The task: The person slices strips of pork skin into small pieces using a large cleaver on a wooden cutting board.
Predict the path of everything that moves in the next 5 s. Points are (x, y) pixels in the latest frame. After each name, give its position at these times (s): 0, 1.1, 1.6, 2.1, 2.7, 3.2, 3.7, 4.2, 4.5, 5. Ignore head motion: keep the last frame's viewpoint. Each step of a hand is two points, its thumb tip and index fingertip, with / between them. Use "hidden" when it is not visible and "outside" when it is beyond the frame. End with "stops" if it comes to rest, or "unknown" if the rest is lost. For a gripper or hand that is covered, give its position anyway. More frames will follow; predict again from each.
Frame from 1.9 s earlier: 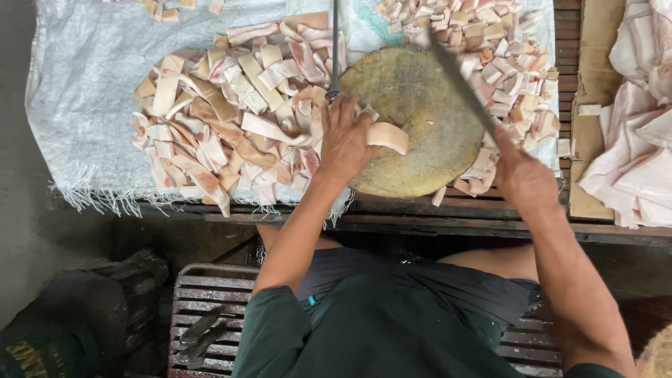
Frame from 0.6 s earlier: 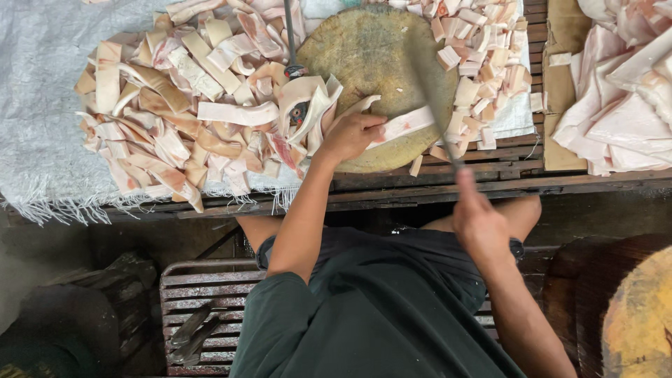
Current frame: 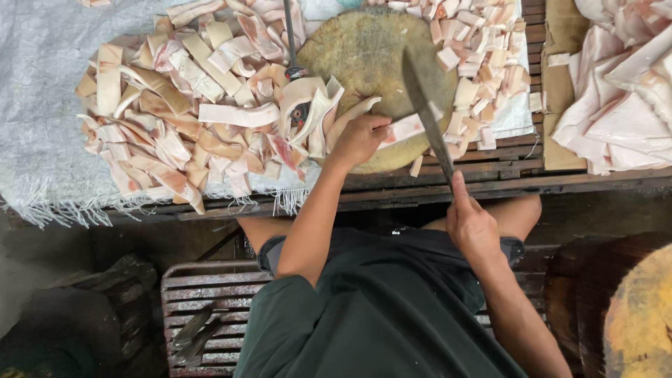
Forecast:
long steel cleaver: (428, 118) (504, 91) (480, 96) (457, 101) (468, 99) (441, 123) (432, 122) (448, 96) (443, 98) (483, 96)
pork skin strip with a red patch: (407, 127) (404, 131) (404, 135) (402, 135) (406, 134) (402, 142) hidden hidden hidden hidden
tapered pork skin strip: (351, 118) (351, 118) (351, 118) (351, 118) (351, 118) (358, 113) (346, 90) (401, 124) (402, 128) (398, 138)
left hand: (388, 131)/(387, 121) (394, 133)/(393, 128) (394, 141)/(394, 129) (392, 132)/(389, 129) (395, 129)/(391, 129) (389, 130)/(382, 117) (343, 102)/(339, 87) (400, 140)/(395, 125) (394, 145)/(395, 132) (395, 156)/(386, 129)
right hand: (463, 204)/(468, 187) (497, 212)/(520, 186) (487, 210)/(505, 186) (475, 214)/(491, 187) (480, 221)/(498, 194) (464, 224)/(475, 191) (460, 203)/(467, 172) (471, 192)/(482, 162) (459, 207)/(469, 178) (472, 210)/(490, 188)

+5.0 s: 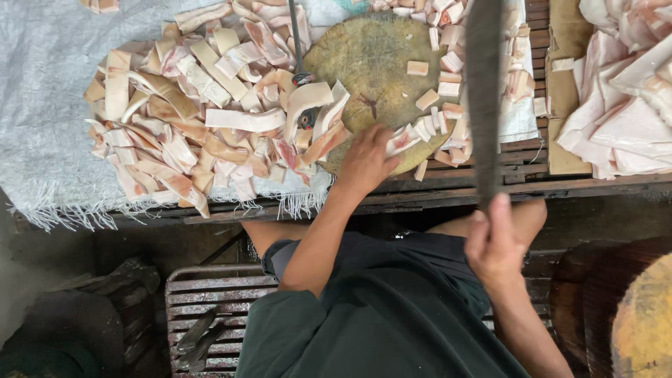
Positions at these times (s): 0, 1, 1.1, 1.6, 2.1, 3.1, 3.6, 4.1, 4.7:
long steel cleaver: (485, 100) (461, 106) (488, 103) (471, 108) (455, 114) (426, 121) (440, 113) (377, 152) (350, 148)
orange-tinted pork skin strip: (326, 144) (326, 144) (326, 144) (326, 144) (326, 144) (363, 130) (387, 128) stops
left hand: (397, 159)/(389, 132) (383, 153)/(379, 142) (382, 154)/(377, 145) (391, 152)/(382, 140) (392, 161)/(379, 149) (365, 141)/(360, 135) (384, 159)/(352, 122) (356, 169)/(354, 166) (347, 179)/(346, 179)
right hand: (474, 212)/(493, 191) (482, 221)/(498, 193) (478, 219)/(499, 197) (478, 224)/(496, 200) (473, 228)/(488, 203) (460, 199)/(467, 170) (462, 206)/(472, 178) (438, 219)/(433, 191) (414, 217)/(405, 189)

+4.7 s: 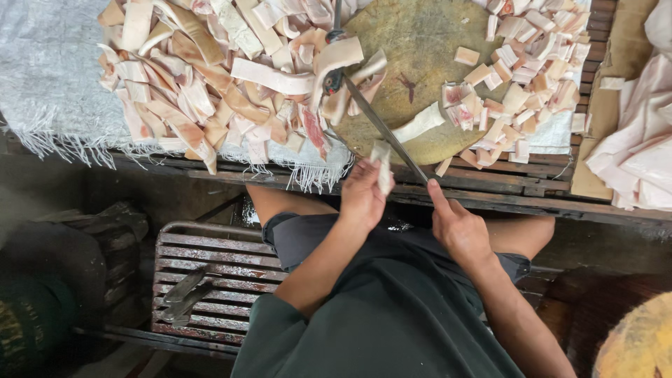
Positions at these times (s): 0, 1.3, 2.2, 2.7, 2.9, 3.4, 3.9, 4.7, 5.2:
long steel cleaver: (384, 131) (461, 130) (438, 127) (434, 130) (509, 111) (548, 113) (495, 99) (469, 113) (525, 105)
narrow white pork skin strip: (382, 166) (347, 115) stops
wide curved pork skin strip: (333, 59) (333, 59) (333, 59) (333, 59) (333, 59) (333, 59) (333, 59) (359, 40) (403, 79)
left hand: (373, 164)/(372, 164) (422, 146)/(420, 126) (419, 145)/(417, 129) (416, 145)/(413, 136) (452, 153)/(443, 115) (525, 25)/outside (449, 37)/outside (373, 54)/(375, 42) (381, 70)/(391, 35)
right hand: (438, 213)/(435, 184) (493, 218)/(503, 187) (473, 219)/(484, 188) (470, 228)/(477, 193) (506, 217)/(530, 189) (515, 204)/(542, 182) (483, 183)/(498, 156) (471, 209)/(469, 197) (524, 188)/(527, 185)

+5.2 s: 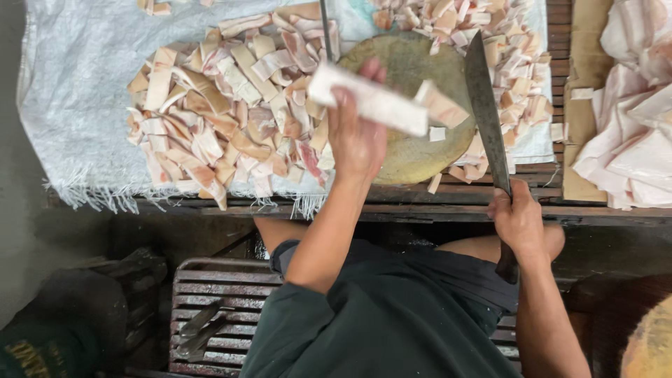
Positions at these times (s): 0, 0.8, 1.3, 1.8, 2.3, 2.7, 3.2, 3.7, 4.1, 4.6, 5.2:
long steel cleaver: (487, 113) (390, 157) (391, 159) (476, 132) (467, 120) (508, 104) (491, 109) (490, 106) (472, 106) (455, 115) (472, 117)
wide curved pork skin strip: (368, 100) (335, 143) (349, 150) (329, 111) stops
flat tan pork skin strip: (441, 105) (391, 118) (391, 118) (408, 113) (423, 136) (419, 143) (415, 144) (417, 141) (416, 141) (413, 144) (408, 147)
left hand: (338, 93)/(348, 65) (325, 135)/(323, 127) (335, 135)/(332, 130) (399, 143)/(381, 109) (397, 149)/(416, 137) (401, 162)/(405, 137) (402, 160)/(402, 143) (409, 153)/(409, 134) (418, 154)/(412, 124) (406, 156)/(401, 139) (407, 157)/(401, 141)
right hand: (497, 189)/(501, 186) (471, 209)/(452, 181) (465, 206)/(447, 180) (501, 211)/(508, 184) (475, 211)/(492, 180) (499, 215)/(523, 190) (494, 220)/(513, 191) (485, 216)/(507, 187) (484, 215)/(502, 184) (478, 214)/(491, 182) (487, 227)/(504, 197)

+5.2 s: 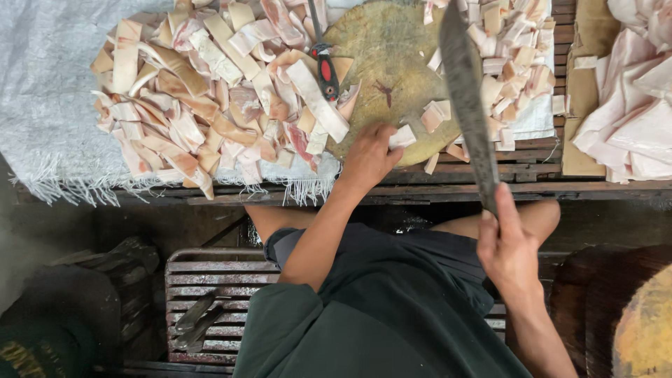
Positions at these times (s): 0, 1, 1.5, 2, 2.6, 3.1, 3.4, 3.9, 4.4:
long steel cleaver: (469, 105) (445, 102) (466, 99) (466, 91) (509, 94) (504, 94) (429, 118) (502, 95) (441, 102)
wide curved pork skin strip: (317, 102) (305, 92) (351, 119) (398, 133) (404, 133) (408, 136) (406, 137) hidden hidden
left hand: (401, 148)/(393, 132) (330, 119)/(296, 87) (353, 118)/(340, 93) (382, 138)/(387, 128) (391, 152)/(391, 127) (400, 150)/(399, 126) (397, 158)/(391, 134) (443, 126)/(429, 85) (380, 140)/(374, 124)
right hand: (486, 221)/(504, 190) (476, 185)/(481, 153) (480, 189)/(491, 158) (485, 201)/(502, 171) (492, 207)/(519, 180) (490, 211)/(514, 186) (464, 212)/(472, 176) (493, 208)/(518, 176) (467, 208)/(479, 178)

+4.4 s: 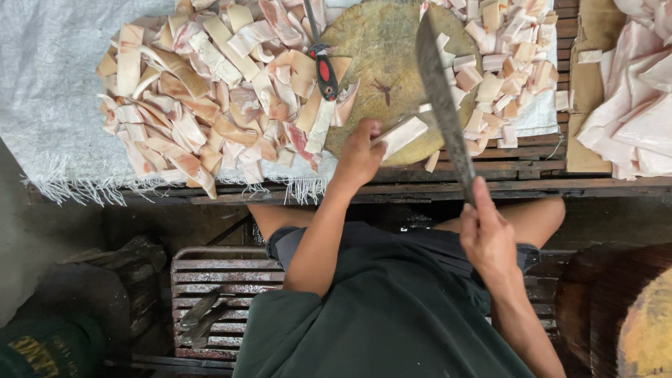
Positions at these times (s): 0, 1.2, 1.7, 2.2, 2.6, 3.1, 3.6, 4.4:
long steel cleaver: (443, 103) (496, 100) (469, 105) (452, 117) (411, 131) (428, 115) (461, 73) (509, 89)
narrow white pork skin strip: (320, 127) (320, 127) (320, 127) (320, 127) (320, 127) (320, 127) (326, 137) (421, 129)
left hand: (382, 141)/(376, 125) (385, 133)/(382, 121) (394, 132)/(387, 121) (387, 142)/(384, 136) (388, 149)/(386, 141) (326, 133)/(301, 111) (333, 147)/(322, 134) (389, 150)/(394, 124)
right hand: (469, 210)/(482, 180) (491, 224)/(514, 197) (484, 224)/(505, 196) (474, 230)/(490, 200) (452, 228)/(456, 193) (472, 194)/(475, 163) (488, 154)/(495, 122) (495, 207)/(519, 182)

